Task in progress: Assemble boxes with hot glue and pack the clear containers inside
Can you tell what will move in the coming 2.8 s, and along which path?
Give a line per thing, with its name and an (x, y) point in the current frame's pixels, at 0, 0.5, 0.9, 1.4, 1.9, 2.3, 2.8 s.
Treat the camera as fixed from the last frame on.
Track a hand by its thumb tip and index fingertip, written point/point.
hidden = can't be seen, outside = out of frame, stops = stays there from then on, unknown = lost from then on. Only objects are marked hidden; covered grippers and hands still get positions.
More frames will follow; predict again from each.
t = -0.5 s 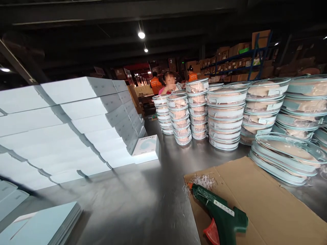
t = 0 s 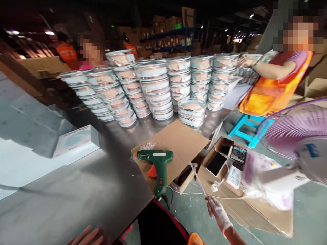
green hot glue gun: (157, 163) (157, 163) (157, 163) (161, 158) stops
long translucent glue stick: hidden (222, 221) (221, 180) (206, 142) (203, 143) (196, 138) (198, 138)

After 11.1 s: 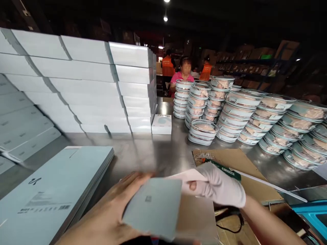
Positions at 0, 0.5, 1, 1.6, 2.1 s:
light blue folding product box: (169, 208) (171, 201) (173, 197) (164, 187) (158, 186)
clear round lidded container: (204, 128) (201, 126) (157, 159) (164, 169) hidden
clear round lidded container: (201, 138) (198, 137) (159, 154) stops
right hand: (197, 173)/(188, 180) (205, 124)/(207, 122) (171, 151)/(171, 152) (200, 166)/(198, 166) (177, 185)/(183, 160)

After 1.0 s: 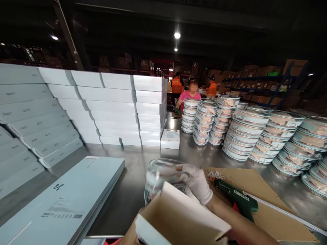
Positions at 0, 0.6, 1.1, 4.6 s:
green hot glue gun: (238, 200) (238, 200) (238, 200) (228, 196)
light blue folding product box: (179, 219) (170, 206) (165, 203) (168, 206)
clear round lidded container: (165, 175) (170, 186) hidden hidden
left hand: outside/(160, 207) (140, 212)/(148, 198) (131, 213)/(149, 193) (148, 231)/(153, 200)
right hand: (178, 168)/(177, 168) (206, 185)/(202, 184) (184, 204)/(189, 178) (229, 189)/(236, 199)

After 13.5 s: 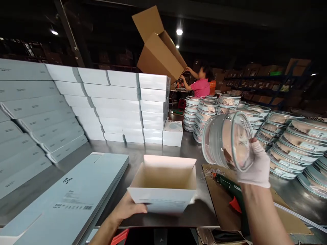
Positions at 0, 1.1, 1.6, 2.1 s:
long translucent glue stick: (291, 213) (287, 214) (303, 227) (302, 230)
light blue folding product box: (163, 185) (151, 181) stops
clear round lidded container: (228, 142) (166, 182) (166, 182) hidden
right hand: (249, 131)/(233, 124) (258, 198)/(259, 195) (264, 205)/(265, 204) (251, 200)/(251, 197)

